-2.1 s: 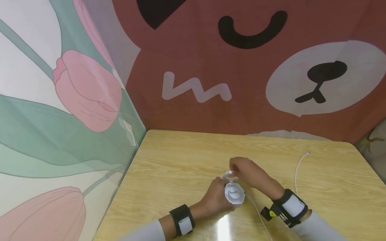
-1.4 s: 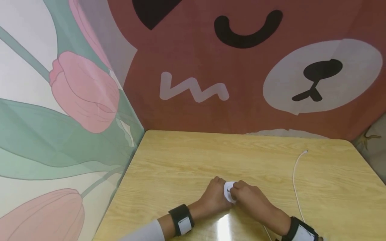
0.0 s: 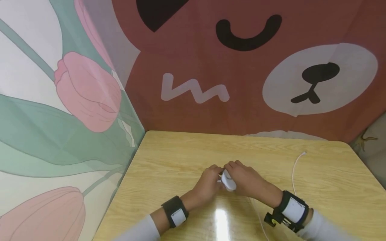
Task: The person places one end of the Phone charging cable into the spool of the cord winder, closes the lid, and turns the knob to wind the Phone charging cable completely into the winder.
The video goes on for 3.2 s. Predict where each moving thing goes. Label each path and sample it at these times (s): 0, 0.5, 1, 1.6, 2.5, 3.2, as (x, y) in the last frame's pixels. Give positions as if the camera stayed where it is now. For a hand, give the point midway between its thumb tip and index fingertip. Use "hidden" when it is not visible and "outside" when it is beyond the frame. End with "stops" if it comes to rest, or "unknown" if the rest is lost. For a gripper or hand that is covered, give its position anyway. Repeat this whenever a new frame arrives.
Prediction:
white cord winder: (228, 180) (232, 162) (244, 138) (238, 132) (242, 118) (235, 122)
white phone charging cable: (261, 224) (263, 229) (224, 143) (222, 139) (219, 128) (241, 144)
left hand: (228, 180) (224, 163) (202, 169) (227, 142) (237, 141) (260, 155)
right hand: (230, 182) (235, 165) (243, 141) (236, 134) (239, 119) (235, 124)

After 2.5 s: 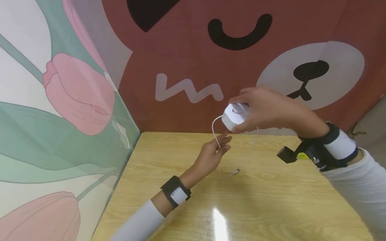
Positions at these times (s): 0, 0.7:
white cord winder: (235, 116) (229, 121)
white phone charging cable: (213, 127) (235, 142)
left hand: (232, 140) (254, 153)

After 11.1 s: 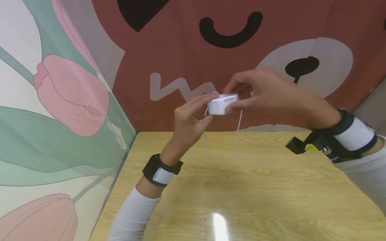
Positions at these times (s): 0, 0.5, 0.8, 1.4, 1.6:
white phone charging cable: (240, 120) (240, 124) (204, 143) (203, 146) (202, 146)
right hand: (227, 105) (228, 101) (228, 107) (227, 111) (226, 113)

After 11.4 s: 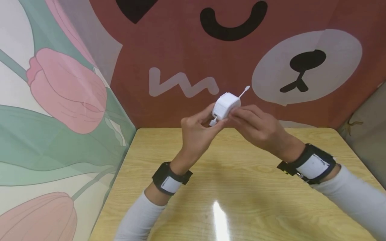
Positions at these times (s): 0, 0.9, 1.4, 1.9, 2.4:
white cord winder: (226, 106) (227, 116) (227, 117) (226, 114) (218, 106)
left hand: (225, 110) (226, 118) (227, 120) (225, 117) (218, 112)
right hand: (232, 117) (236, 127) (236, 128) (232, 122) (222, 115)

